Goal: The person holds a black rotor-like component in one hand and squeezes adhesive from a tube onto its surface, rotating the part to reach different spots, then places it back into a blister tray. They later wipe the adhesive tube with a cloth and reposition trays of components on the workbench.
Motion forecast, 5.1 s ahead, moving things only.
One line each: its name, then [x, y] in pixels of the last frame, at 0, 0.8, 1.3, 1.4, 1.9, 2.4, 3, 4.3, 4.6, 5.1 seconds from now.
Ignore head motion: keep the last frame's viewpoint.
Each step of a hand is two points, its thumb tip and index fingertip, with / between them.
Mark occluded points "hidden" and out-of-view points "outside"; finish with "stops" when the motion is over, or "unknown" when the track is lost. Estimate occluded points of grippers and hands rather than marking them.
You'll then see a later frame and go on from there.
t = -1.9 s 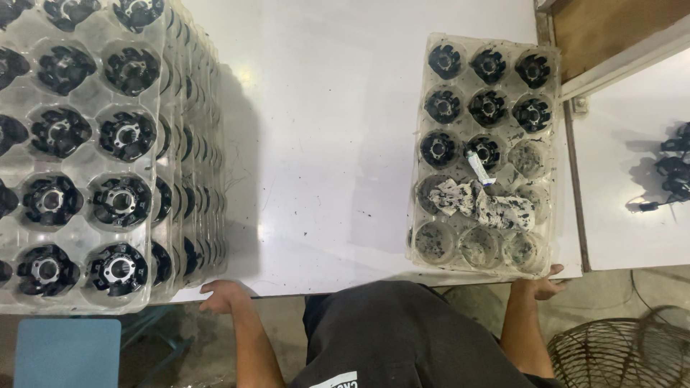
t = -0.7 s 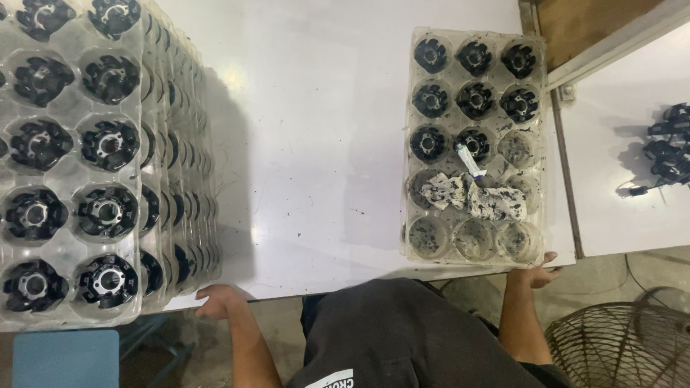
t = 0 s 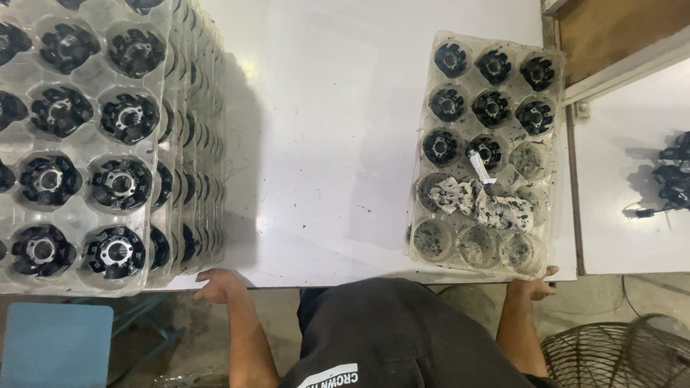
white adhesive tube: [480, 168] [480, 168] [480, 168] [479, 166] [477, 164] [517, 258] [489, 275] [415, 272] [414, 271] [407, 261]
black-stained white cloth: [482, 203] [482, 203] [482, 203] [482, 203] [482, 203] [488, 204] [499, 214] [418, 208] stops
left hand: [189, 274]/[193, 293] [192, 274]/[192, 290] [188, 274]/[185, 293] [188, 277]/[188, 296] [402, 235]/[413, 222] [464, 223]/[495, 211] [463, 215]/[475, 198] [371, 207]/[378, 207] [374, 224]/[381, 219] [371, 215]/[374, 199]
right hand: [569, 258]/[562, 287] [592, 273]/[578, 277] [491, 187]/[503, 177] [480, 173]/[493, 163] [470, 171]/[489, 166] [513, 266]/[536, 260] [490, 283]/[513, 282] [412, 287]/[429, 278] [410, 286]/[429, 277] [402, 276]/[421, 266]

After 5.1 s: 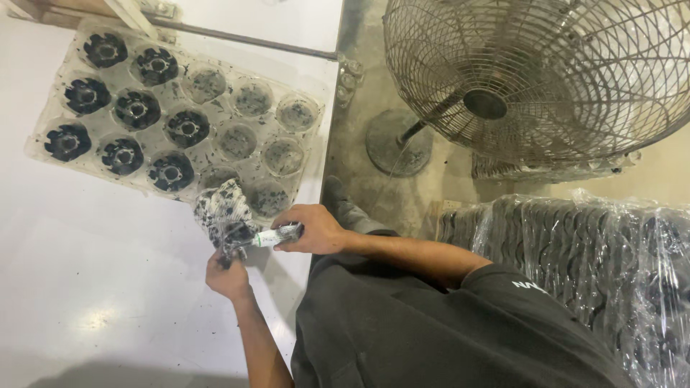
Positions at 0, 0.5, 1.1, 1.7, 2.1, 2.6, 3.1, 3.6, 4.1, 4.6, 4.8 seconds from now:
white adhesive tube: [275, 236] [269, 255] [272, 257] [272, 263] [270, 268] [270, 270] [271, 275] [283, 268] [278, 286] [274, 282] [278, 279]
black-stained white cloth: [224, 214] [233, 228] [222, 232] [219, 242] [211, 268] [185, 291] [187, 299] [199, 287] [206, 289] [204, 284] [212, 281]
left hand: [236, 251]/[219, 246] [242, 281]/[233, 261] [246, 271]/[243, 261] [243, 273]/[242, 265] [231, 283]/[232, 280] [224, 305]/[215, 296] [213, 308]/[206, 304] [239, 298]/[230, 292] [221, 296]/[217, 287] [219, 291]/[218, 282] [223, 288]/[220, 279]
right hand: [281, 250]/[276, 228] [275, 264]/[268, 246] [277, 264]/[266, 247] [275, 271]/[264, 253] [280, 278]/[267, 255] [286, 259]/[277, 246] [294, 260]/[285, 252] [290, 254]/[278, 250] [299, 295]/[297, 293] [296, 289]/[296, 292] [296, 288]/[300, 291]

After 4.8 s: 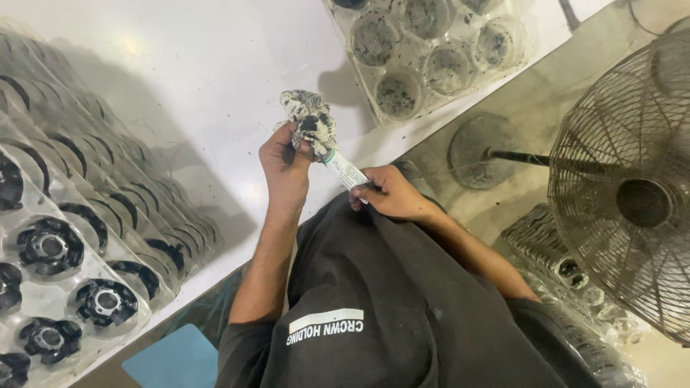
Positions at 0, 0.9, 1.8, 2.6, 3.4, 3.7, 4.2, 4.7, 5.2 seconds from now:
white adhesive tube: [347, 171] [338, 176] [336, 176] [351, 181] [354, 195] [351, 198] [339, 198] [337, 202] [336, 208]
black-stained white cloth: [312, 122] [307, 119] [311, 126] [324, 120] [326, 131] [331, 135] [318, 135] [319, 134] [314, 137]
left hand: [310, 136]/[313, 126] [303, 135]/[304, 126] [304, 138]/[307, 138] [314, 137]/[319, 133] [316, 159]/[319, 151] [319, 160]/[320, 150] [304, 161]/[306, 151] [304, 163]/[306, 151] [298, 161]/[300, 149]
right hand: [354, 192]/[354, 197] [348, 194]/[341, 196] [344, 195]/[340, 202] [364, 191]/[352, 199] [368, 202]/[355, 206] [363, 221]/[352, 215] [362, 218]/[351, 209] [350, 215]/[340, 219] [347, 222]/[338, 226]

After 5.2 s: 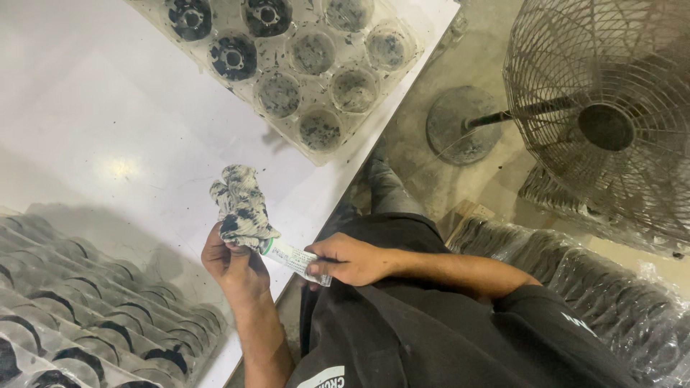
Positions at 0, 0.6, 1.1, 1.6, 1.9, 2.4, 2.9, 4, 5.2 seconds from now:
white adhesive tube: [294, 260] [271, 282] [265, 283] [266, 278] [267, 275] [273, 272] [284, 269] [285, 262] [287, 259]
black-stained white cloth: [243, 208] [220, 218] [209, 220] [203, 233] [195, 230] [199, 228] [220, 222] [218, 217] [221, 214]
left hand: [234, 237]/[236, 223] [216, 254]/[214, 218] [202, 265]/[198, 233] [201, 274]/[191, 259] [197, 273]/[188, 258] [202, 274]/[211, 260] [220, 265]/[220, 245] [214, 250]/[214, 229] [220, 247]/[223, 230]
right hand: [308, 270]/[304, 275] [320, 321]/[306, 312] [316, 304]/[306, 309] [305, 285]/[302, 256] [312, 277]/[291, 252] [306, 284]/[296, 279] [312, 283]/[300, 277] [311, 276]/[301, 275] [322, 259]/[312, 271]

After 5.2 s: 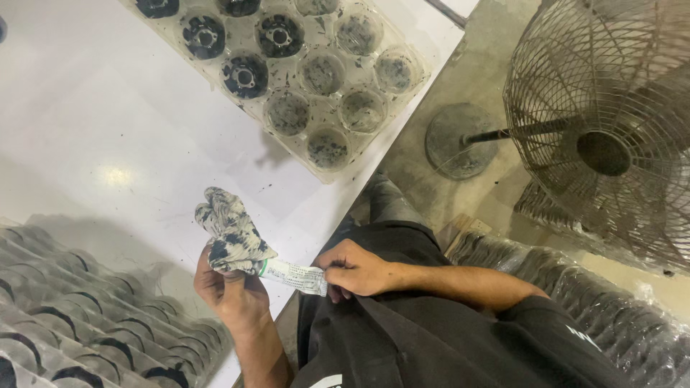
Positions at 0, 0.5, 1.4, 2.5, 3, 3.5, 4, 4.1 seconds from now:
white adhesive tube: [293, 275] [274, 295] [263, 301] [263, 294] [274, 285] [292, 278] [312, 278] [312, 283]
black-stained white cloth: [232, 231] [220, 239] [213, 244] [200, 260] [215, 247] [260, 226] [275, 216] [273, 220]
left hand: [230, 263]/[232, 246] [199, 264]/[205, 239] [197, 274]/[199, 252] [197, 291]/[199, 277] [213, 275]/[210, 260] [272, 255]/[255, 225] [260, 235]/[273, 205] [261, 238]/[273, 209]
right hand: [328, 275]/[317, 287] [319, 314]/[301, 288] [312, 321]/[302, 325] [300, 303]/[305, 287] [308, 297]/[313, 281] [325, 310]/[306, 306] [332, 301]/[318, 312] [332, 311]/[318, 316]

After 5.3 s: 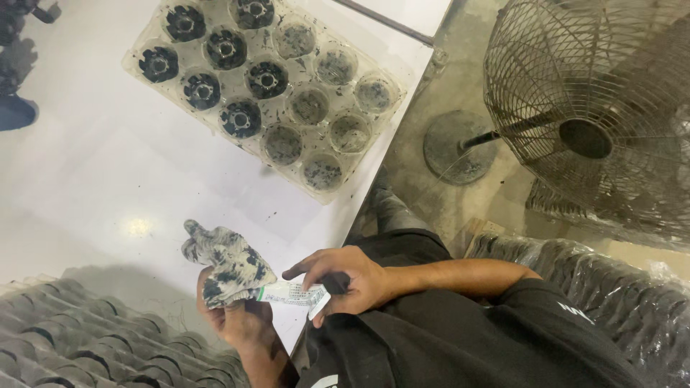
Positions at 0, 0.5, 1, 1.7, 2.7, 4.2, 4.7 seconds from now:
white adhesive tube: [293, 295] [296, 261] [298, 253] [303, 234] [305, 245] [300, 259] [307, 257]
black-stained white cloth: [230, 263] [232, 245] [246, 247] [252, 240] [253, 237] [257, 231] [263, 238]
left hand: [230, 292]/[227, 274] [253, 278]/[247, 267] [250, 261]/[241, 251] [259, 252]/[255, 247] [264, 252]/[253, 245] [262, 256]/[248, 241] [271, 255]/[257, 239]
right hand: [316, 317]/[305, 286] [312, 265]/[297, 245] [312, 266]/[311, 245] [319, 243]/[311, 216] [319, 254]/[311, 232] unknown

